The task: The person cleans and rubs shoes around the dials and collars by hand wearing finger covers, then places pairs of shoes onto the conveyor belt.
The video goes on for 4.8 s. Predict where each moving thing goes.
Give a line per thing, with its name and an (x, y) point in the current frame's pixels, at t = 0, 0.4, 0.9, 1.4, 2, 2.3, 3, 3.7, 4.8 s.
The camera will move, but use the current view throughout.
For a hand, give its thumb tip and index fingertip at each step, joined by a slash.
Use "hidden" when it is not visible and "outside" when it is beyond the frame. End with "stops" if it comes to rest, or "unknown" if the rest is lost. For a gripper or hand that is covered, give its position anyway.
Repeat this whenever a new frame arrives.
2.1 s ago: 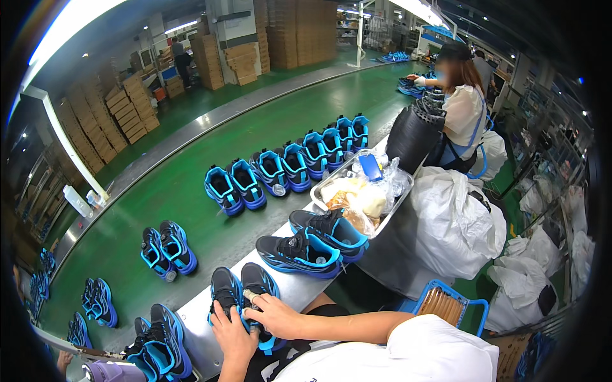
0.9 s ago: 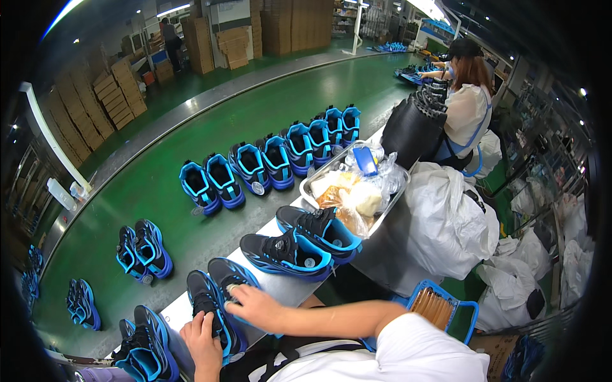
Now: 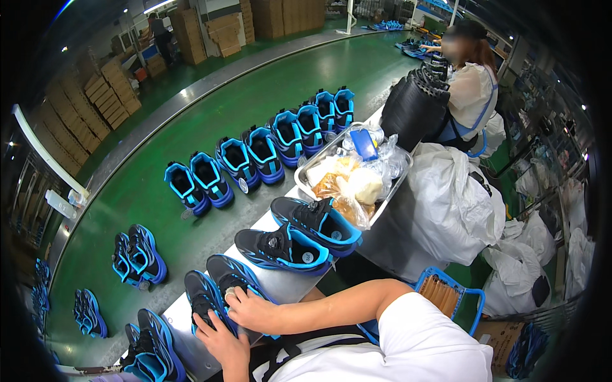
black and blue dial sneaker: (237, 289) (244, 289) (245, 290) (246, 291) (242, 294) (244, 295) (244, 296) (241, 295) (241, 305)
left hand: (238, 335)/(210, 314) (211, 324)/(200, 312) (220, 322)/(216, 313) (216, 327)/(212, 316) (218, 317)/(210, 305) (261, 331)/(260, 320) (270, 315)/(276, 306) (270, 316)/(276, 306) (218, 324)/(209, 314)
right hand: (243, 318)/(238, 308) (247, 319)/(242, 308) (254, 305)/(241, 303) (258, 307)/(247, 304) (258, 300)/(241, 292) (260, 304)/(244, 294) (255, 305)/(231, 313) (251, 308)/(227, 309) (237, 275)/(216, 256)

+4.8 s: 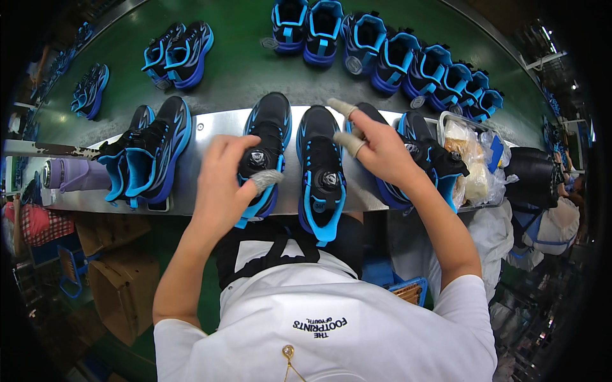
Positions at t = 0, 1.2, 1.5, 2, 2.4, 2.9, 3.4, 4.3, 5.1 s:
black and blue dial sneaker: (263, 155) (267, 156) (266, 156) (265, 157) (264, 156) (265, 157) (263, 155) (258, 152) (205, 116)
black and blue dial sneaker: (321, 172) (321, 172) (321, 172) (321, 172) (321, 172) (321, 172) (321, 172) (317, 172) (248, 128)
black and blue dial sneaker: (290, 24) (290, 24) (290, 24) (290, 24) (290, 24) (290, 24) (290, 24) (290, 24) (261, 18)
black and blue dial sneaker: (323, 32) (323, 32) (323, 32) (323, 32) (323, 32) (323, 32) (323, 32) (323, 32) (299, 28)
left hand: (267, 176)/(266, 157) (259, 170)/(273, 141) (266, 171)/(274, 140) (266, 175)/(274, 145) (266, 172)/(273, 143) (262, 169)/(279, 157) (263, 170)/(259, 155) (317, 242)/(311, 207) (225, 121)/(218, 125)
right hand: (339, 142)/(332, 103) (278, 123)/(272, 102) (277, 122)/(272, 102) (277, 122)/(273, 103) (277, 122)/(272, 103) (281, 123)/(276, 104) (271, 183)/(262, 140) (265, 157)/(258, 131) (260, 35)/(273, 27)

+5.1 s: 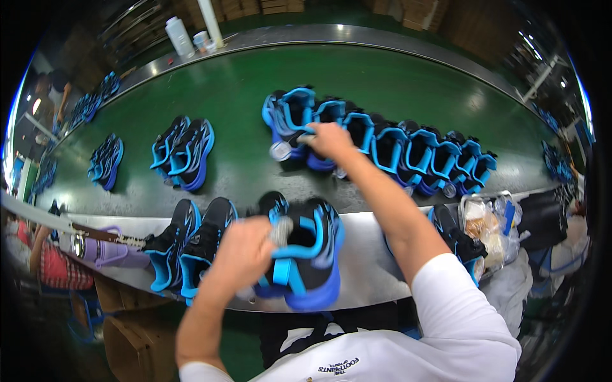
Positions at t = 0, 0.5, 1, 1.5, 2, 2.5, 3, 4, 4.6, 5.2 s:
black and blue dial sneaker: (270, 239) (202, 198) stops
black and blue dial sneaker: (311, 250) (229, 201) stops
black and blue dial sneaker: (291, 117) (306, 143) (295, 281) (304, 284) (312, 273) (308, 273) (308, 275) (306, 277) stops
black and blue dial sneaker: (327, 129) (364, 161) (336, 274) (344, 274) (347, 269) (345, 269) (343, 268) (349, 275) (349, 282) (352, 277)
left hand: (287, 242)/(277, 242) (252, 185)/(252, 165) (289, 279)/(294, 250) (299, 296)/(314, 278) (313, 301)/(316, 274) (296, 289)/(304, 275) (306, 287)/(312, 277) (311, 288)/(314, 268) (305, 291)/(311, 269) (343, 311)/(348, 296)
right hand: (296, 140)/(305, 130) (341, 175)/(345, 163) (358, 304)/(347, 281) (355, 290)/(339, 269) (341, 308)/(339, 284) (340, 296)/(335, 278) (344, 287)/(333, 279) (349, 291)/(339, 266) (347, 297)/(338, 272) (354, 287)/(340, 264)

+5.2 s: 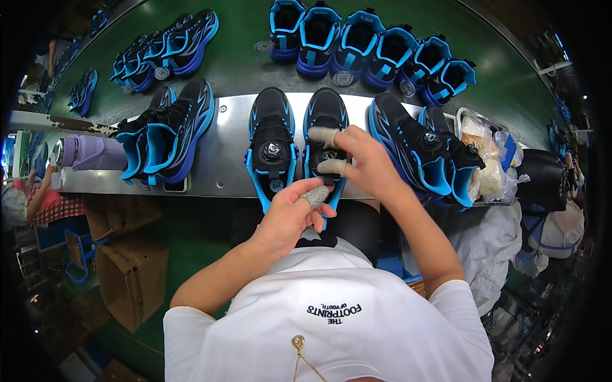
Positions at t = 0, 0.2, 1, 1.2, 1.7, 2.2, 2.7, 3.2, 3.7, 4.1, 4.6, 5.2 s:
black and blue dial sneaker: (272, 149) (272, 149) (272, 149) (272, 149) (272, 149) (272, 149) (273, 150) (272, 150) (270, 151) (267, 153) (264, 153) (251, 145)
black and blue dial sneaker: (326, 153) (324, 152) (323, 152) (320, 153) (322, 152) (321, 152) (321, 156) (320, 157) (319, 157) (319, 158) (318, 156) (313, 156)
left hand: (314, 195)/(323, 181) (317, 184)/(327, 178) (324, 181)/(332, 181) (317, 186)/(327, 180) (320, 183)/(331, 179) (322, 197)/(331, 193) (269, 158)/(269, 131) (284, 172)/(288, 139) (280, 164)/(281, 138) (281, 167)/(281, 143) (269, 192)/(267, 191) (316, 220)/(316, 194)
right hand: (328, 167)/(313, 133) (329, 172)/(310, 140) (322, 161)/(303, 136) (328, 167)/(305, 143) (325, 172)/(309, 143) (332, 163)/(331, 122) (333, 129)/(323, 111) (319, 127)/(309, 114) (319, 129)/(307, 119) (315, 132)/(304, 122) (285, 166)/(258, 147) (260, 140)/(252, 115)

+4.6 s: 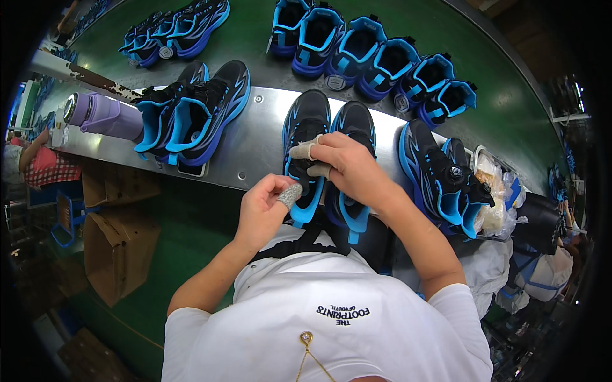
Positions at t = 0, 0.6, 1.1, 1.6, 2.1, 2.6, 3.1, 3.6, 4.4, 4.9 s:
black and blue dial sneaker: (305, 156) (292, 144) (312, 135) (251, 1) stops
black and blue dial sneaker: (353, 169) (347, 168) (352, 173) (289, 17) (283, 9) stops
black and blue dial sneaker: (289, 25) (289, 25) (280, 15) (395, 36) (340, 89) (333, 127) (327, 130) (334, 128) (335, 135) (334, 133)
black and blue dial sneaker: (318, 40) (318, 40) (308, 37) (428, 72) (375, 127) (354, 169) (352, 170) (352, 166) stops
left hand: (296, 194)/(294, 193) (337, 229)/(340, 203) (334, 209)/(332, 200) (264, 20)/(264, 26) (336, 115)/(326, 68) (320, 130)/(335, 110) (319, 146)/(341, 133) (319, 153)/(332, 145) (315, 143)/(323, 130) (324, 141)/(330, 129)
right hand: (317, 172)/(296, 148) (301, 141)/(297, 114) (272, 47)/(280, 40) (403, 66)/(411, 58) (359, 145)/(356, 125) (370, 189)/(373, 150) (357, 176)/(360, 143) (356, 186)/(353, 158) (344, 193)/(361, 157) (348, 185)/(348, 163)

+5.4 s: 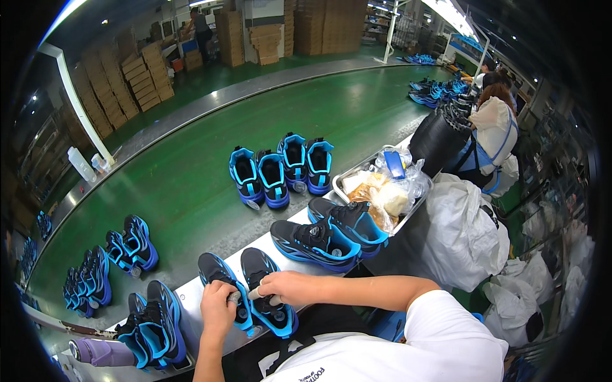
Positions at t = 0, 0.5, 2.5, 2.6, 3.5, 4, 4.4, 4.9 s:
left hand: (231, 298)/(233, 292) (228, 297)/(226, 285) (280, 304)/(285, 296) (279, 304)/(284, 296) (235, 299)/(227, 287) (229, 300)/(225, 285) (231, 299)/(227, 284) (225, 306)/(222, 294)
right hand: (268, 306)/(254, 297) (266, 302)/(252, 290) (272, 299)/(251, 282) (274, 300)/(248, 281) (253, 280)/(240, 255) (214, 265)/(206, 250) (216, 264)/(205, 253) (218, 261)/(208, 252)

